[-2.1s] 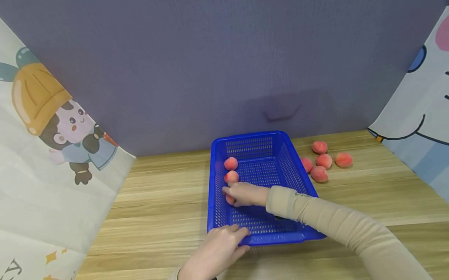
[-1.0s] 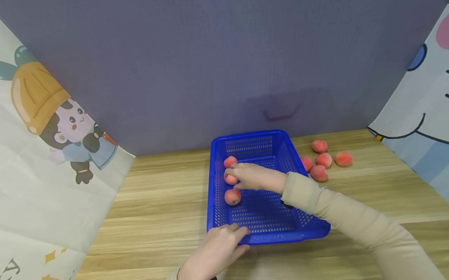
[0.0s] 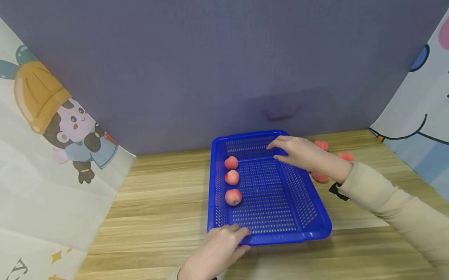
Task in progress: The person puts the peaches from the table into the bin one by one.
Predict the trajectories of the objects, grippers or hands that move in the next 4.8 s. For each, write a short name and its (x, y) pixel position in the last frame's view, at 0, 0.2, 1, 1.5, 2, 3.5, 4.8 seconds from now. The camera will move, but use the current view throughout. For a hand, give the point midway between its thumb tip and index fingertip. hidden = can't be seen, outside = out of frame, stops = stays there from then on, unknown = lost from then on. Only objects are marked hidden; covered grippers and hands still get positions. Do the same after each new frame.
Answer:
pink peach: (346, 157) (346, 157) (346, 157) (346, 157) (346, 157) (342, 159) (326, 139)
right hand: (274, 153) (287, 147) (325, 142) (335, 146) (341, 152) (344, 158) (328, 140)

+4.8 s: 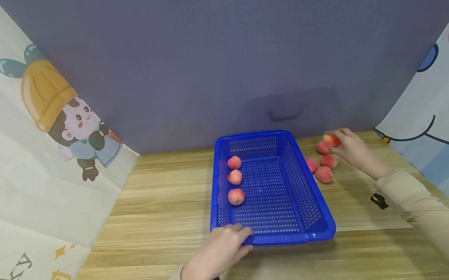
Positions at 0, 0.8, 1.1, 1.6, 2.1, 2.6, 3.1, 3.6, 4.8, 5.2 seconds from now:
pink peach: (332, 140) (304, 136) (290, 139) (267, 150) (247, 165) (236, 183) (234, 199) (235, 210) (236, 220) (237, 221)
right hand: (333, 141) (305, 139) (291, 142) (269, 154) (248, 170) (236, 189) (236, 206) (236, 217) (236, 228) (237, 229)

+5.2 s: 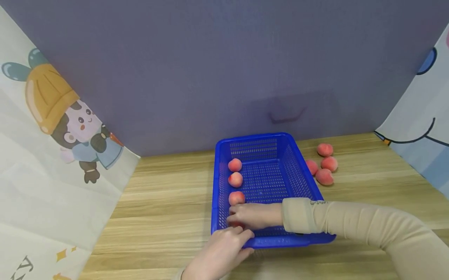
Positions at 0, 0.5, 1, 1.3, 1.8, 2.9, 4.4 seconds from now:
right hand: (238, 231) (238, 231) (240, 225) (243, 211) (253, 185) (304, 152) (323, 171)

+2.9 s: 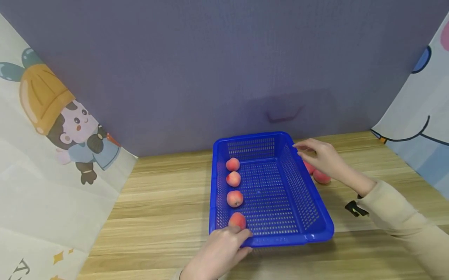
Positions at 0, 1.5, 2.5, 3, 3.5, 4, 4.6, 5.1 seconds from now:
pink peach: (321, 177) (321, 177) (322, 175) (323, 175) (324, 170) (322, 162) (317, 151) (307, 138)
right hand: (301, 151) (320, 170) (322, 175) (322, 175) (322, 172) (323, 163) (319, 153) (309, 139)

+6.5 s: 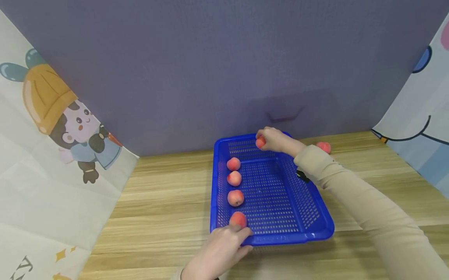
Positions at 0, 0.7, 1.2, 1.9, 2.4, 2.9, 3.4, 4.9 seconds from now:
pink peach: (261, 143) (255, 152) (254, 157) (254, 161) (254, 161) (253, 161) (253, 160) (258, 153)
left hand: (254, 246) (253, 247) (253, 247) (254, 248) (254, 247) (254, 247) (253, 247) (264, 231)
right hand: (262, 143) (256, 152) (255, 157) (255, 161) (255, 162) (254, 163) (253, 160) (268, 136)

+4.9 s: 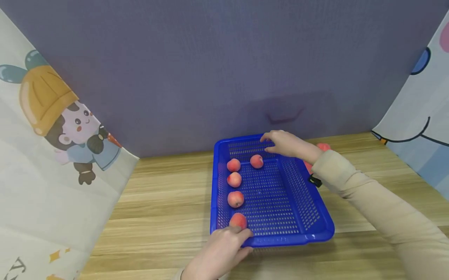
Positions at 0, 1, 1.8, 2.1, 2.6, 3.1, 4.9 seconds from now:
pink peach: (309, 167) (309, 167) (309, 167) (309, 167) (309, 165) (309, 165) (312, 149)
right hand: (266, 146) (303, 139) (307, 157) (306, 161) (307, 166) (308, 167) (314, 150)

